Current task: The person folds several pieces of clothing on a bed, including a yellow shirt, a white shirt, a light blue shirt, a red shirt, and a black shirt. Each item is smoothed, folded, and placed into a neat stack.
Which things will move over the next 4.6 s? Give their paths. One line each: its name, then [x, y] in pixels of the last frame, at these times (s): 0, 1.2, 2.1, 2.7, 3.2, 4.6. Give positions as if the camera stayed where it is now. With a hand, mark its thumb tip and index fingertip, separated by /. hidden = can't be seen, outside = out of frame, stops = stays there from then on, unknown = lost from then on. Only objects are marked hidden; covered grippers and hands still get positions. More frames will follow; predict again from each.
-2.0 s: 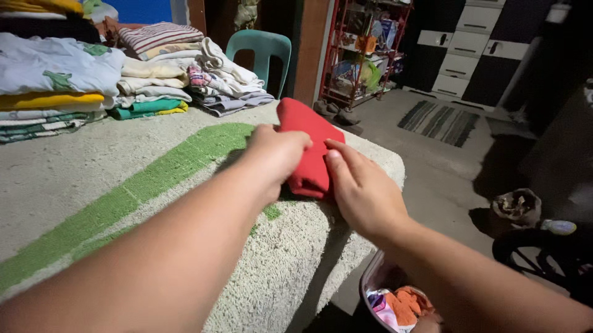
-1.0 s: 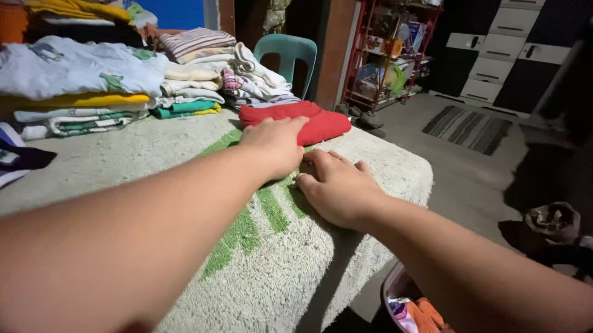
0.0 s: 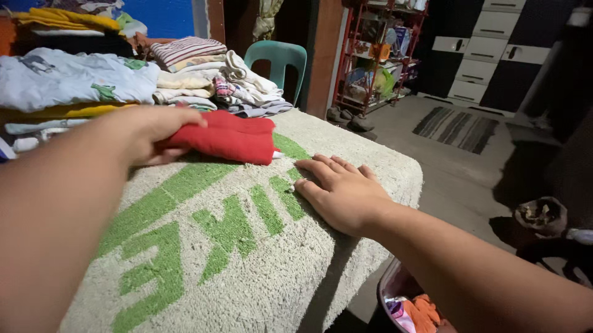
folded red shirt: [222, 138] [199, 117] stops
black drawstring shorts with logo patch: hidden hidden [378, 206] [352, 174] [330, 197] [285, 179]
right hand: [300, 185]/[302, 163] [306, 184]/[308, 163] [367, 133]/[364, 145] [405, 71]/[409, 68] [315, 185]/[305, 153] [301, 149]/[299, 145]

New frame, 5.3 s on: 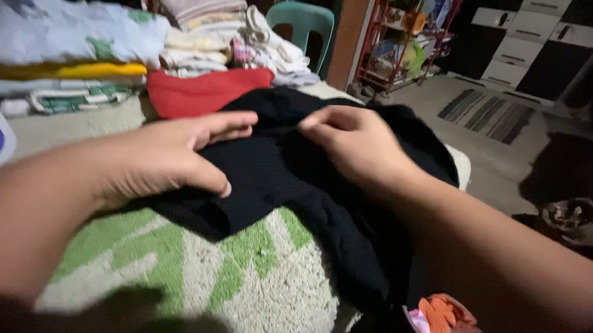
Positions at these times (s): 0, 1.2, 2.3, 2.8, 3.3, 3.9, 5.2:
black drawstring shorts with logo patch: [287, 171] [303, 207] [432, 122] [313, 159] [317, 154] [329, 187] [299, 140]
left hand: [223, 188]/[254, 120] [301, 143]/[300, 120] [347, 119]/[351, 139] [224, 61]/[215, 57] [242, 84]/[237, 107] [277, 165]/[271, 130] [401, 194]/[384, 165]
right hand: [308, 124]/[307, 129] [420, 150]/[416, 147] outside [407, 122]/[402, 135] [438, 132]/[426, 151] [414, 166]/[416, 171] [488, 169]/[474, 183]

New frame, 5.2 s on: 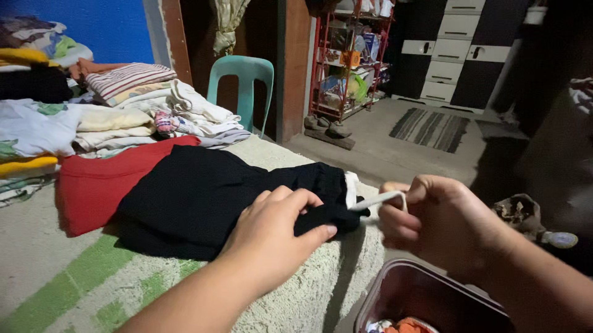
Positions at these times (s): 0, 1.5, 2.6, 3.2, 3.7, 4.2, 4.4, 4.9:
black drawstring shorts with logo patch: [232, 199] [249, 215] [261, 208] [312, 215] [310, 241] [286, 247] [287, 243] [298, 230]
left hand: [332, 235]/[316, 207] [171, 221]/[163, 184] [202, 214]/[166, 226] [311, 183]/[299, 139] [318, 205]/[318, 176] [287, 201]/[280, 176] [278, 206]/[233, 182] [279, 207]/[265, 186]
right hand: [401, 196]/[392, 212] [298, 191]/[283, 180] [244, 246]/[243, 201] [350, 136]/[334, 125] [265, 133]/[261, 133] [302, 200]/[300, 173] [303, 204]/[305, 177] [328, 194]/[326, 184]

